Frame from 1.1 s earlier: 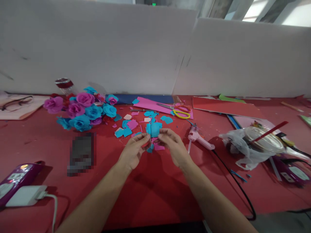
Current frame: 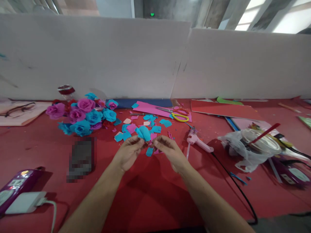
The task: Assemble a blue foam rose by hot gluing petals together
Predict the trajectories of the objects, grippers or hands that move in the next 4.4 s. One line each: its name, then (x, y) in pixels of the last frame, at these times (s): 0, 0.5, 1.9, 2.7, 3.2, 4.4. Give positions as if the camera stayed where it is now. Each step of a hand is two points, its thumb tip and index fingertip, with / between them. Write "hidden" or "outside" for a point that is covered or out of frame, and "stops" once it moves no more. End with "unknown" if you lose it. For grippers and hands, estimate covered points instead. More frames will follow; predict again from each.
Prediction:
blue rose bud on a stick: (144, 134) (151, 137) (143, 135) (143, 136) (142, 139) (144, 141)
left hand: (146, 140)/(144, 141) (151, 143)/(150, 145) (146, 141)/(145, 138) (147, 142)/(145, 140) (146, 144)/(143, 142) (134, 135)/(135, 123)
right hand: (154, 142)/(153, 145) (159, 138)/(159, 141) (152, 147)/(148, 150) (151, 148)/(148, 153) (151, 150)/(146, 152) (153, 146)/(150, 147)

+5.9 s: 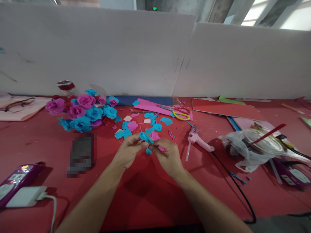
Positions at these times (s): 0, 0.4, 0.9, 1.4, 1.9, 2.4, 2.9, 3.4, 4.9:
blue rose bud on a stick: (146, 138) (143, 141) (146, 140) (149, 138) (148, 136) (152, 140) (146, 135) (148, 133) (140, 133)
left hand: (150, 143)/(150, 141) (151, 148)/(148, 145) (154, 147)/(151, 141) (153, 145)/(154, 141) (152, 142)/(150, 143) (156, 146)/(157, 146) (152, 140)/(153, 138) (144, 131)/(149, 133) (139, 134)/(142, 134)
right hand: (151, 147)/(148, 150) (150, 147)/(148, 151) (151, 150)/(146, 151) (148, 147)/(145, 150) (169, 133)/(165, 137) (157, 142)/(154, 142) (153, 146)/(153, 144) (151, 145)/(149, 146) (191, 132)/(186, 131)

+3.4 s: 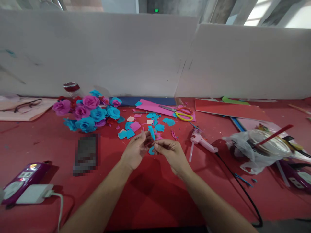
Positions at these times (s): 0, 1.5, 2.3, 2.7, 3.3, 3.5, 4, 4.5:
blue rose bud on a stick: (152, 133) (144, 133) (144, 130) (148, 132) (171, 121) (157, 132) (152, 130) (147, 139)
left hand: (147, 131)/(153, 133) (142, 134)/(145, 134) (147, 136)/(148, 136) (142, 131)/(147, 130) (130, 129)/(135, 129) (134, 134)/(136, 126) (144, 136)/(146, 128) (153, 143)/(152, 141)
right hand: (155, 145)/(152, 146) (194, 132)/(189, 132) (208, 157)/(202, 145) (147, 143)/(146, 145) (166, 132)/(164, 132) (162, 136)/(159, 134) (155, 140)/(152, 139) (155, 145)/(149, 147)

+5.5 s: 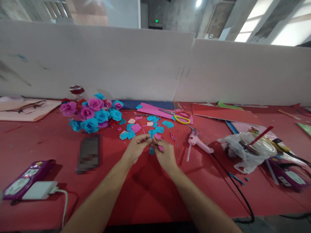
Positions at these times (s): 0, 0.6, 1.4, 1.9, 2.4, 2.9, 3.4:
blue rose bud on a stick: (151, 136) (155, 137) (156, 139) (156, 140) (155, 141) (155, 142) (145, 129)
left hand: (154, 140)/(156, 142) (156, 142)/(157, 146) (157, 145)/(155, 149) stops
right hand: (152, 143)/(149, 147) (158, 140)/(161, 138) (158, 144)/(160, 144) (159, 144)/(160, 143) (160, 143)/(162, 143) (156, 145)/(156, 140) (152, 143)/(150, 143)

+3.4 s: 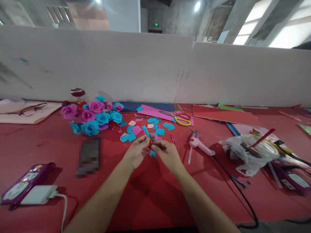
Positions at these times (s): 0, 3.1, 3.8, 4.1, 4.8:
blue rose bud on a stick: (146, 132) hidden (118, 126) (111, 126) (116, 126)
bunch of blue foam petals: hidden hidden (130, 127) (117, 131) (127, 128)
right hand: (153, 146)/(150, 146) (144, 134)/(142, 134) (136, 127)/(135, 127) (138, 127)/(137, 126) (132, 128)/(131, 123)

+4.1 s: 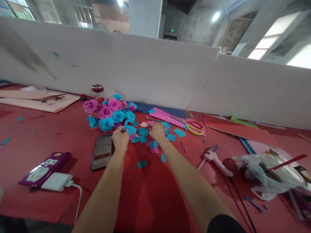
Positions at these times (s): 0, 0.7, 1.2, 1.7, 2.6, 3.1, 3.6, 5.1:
blue rose bud on a stick: (126, 124) (132, 125) (118, 125) (135, 132) (161, 144) (157, 141) (159, 143) (173, 158)
pink hot glue gun: (216, 160) (216, 160) (216, 160) (216, 160) (216, 160) (216, 160) (216, 160) (192, 177)
bunch of blue foam petals: (131, 130) (142, 128) (131, 125) (142, 135) (163, 153) (161, 149) (164, 145) (163, 143)
blue foam petal: hidden hidden hidden hidden hidden hidden (170, 154) (169, 167)
bunch of pink foam petals: (155, 150) (155, 150) (155, 150) (159, 127) (156, 129) stops
left hand: (128, 129)/(127, 128) (143, 130)/(140, 129) (133, 126)/(128, 127) unknown
right hand: (151, 130)/(149, 128) (146, 130)/(146, 124) (158, 136)/(153, 130) (159, 133)/(160, 123) (172, 151)/(169, 151) (167, 155)/(165, 153) (167, 156)/(168, 145) (191, 186)/(198, 199)

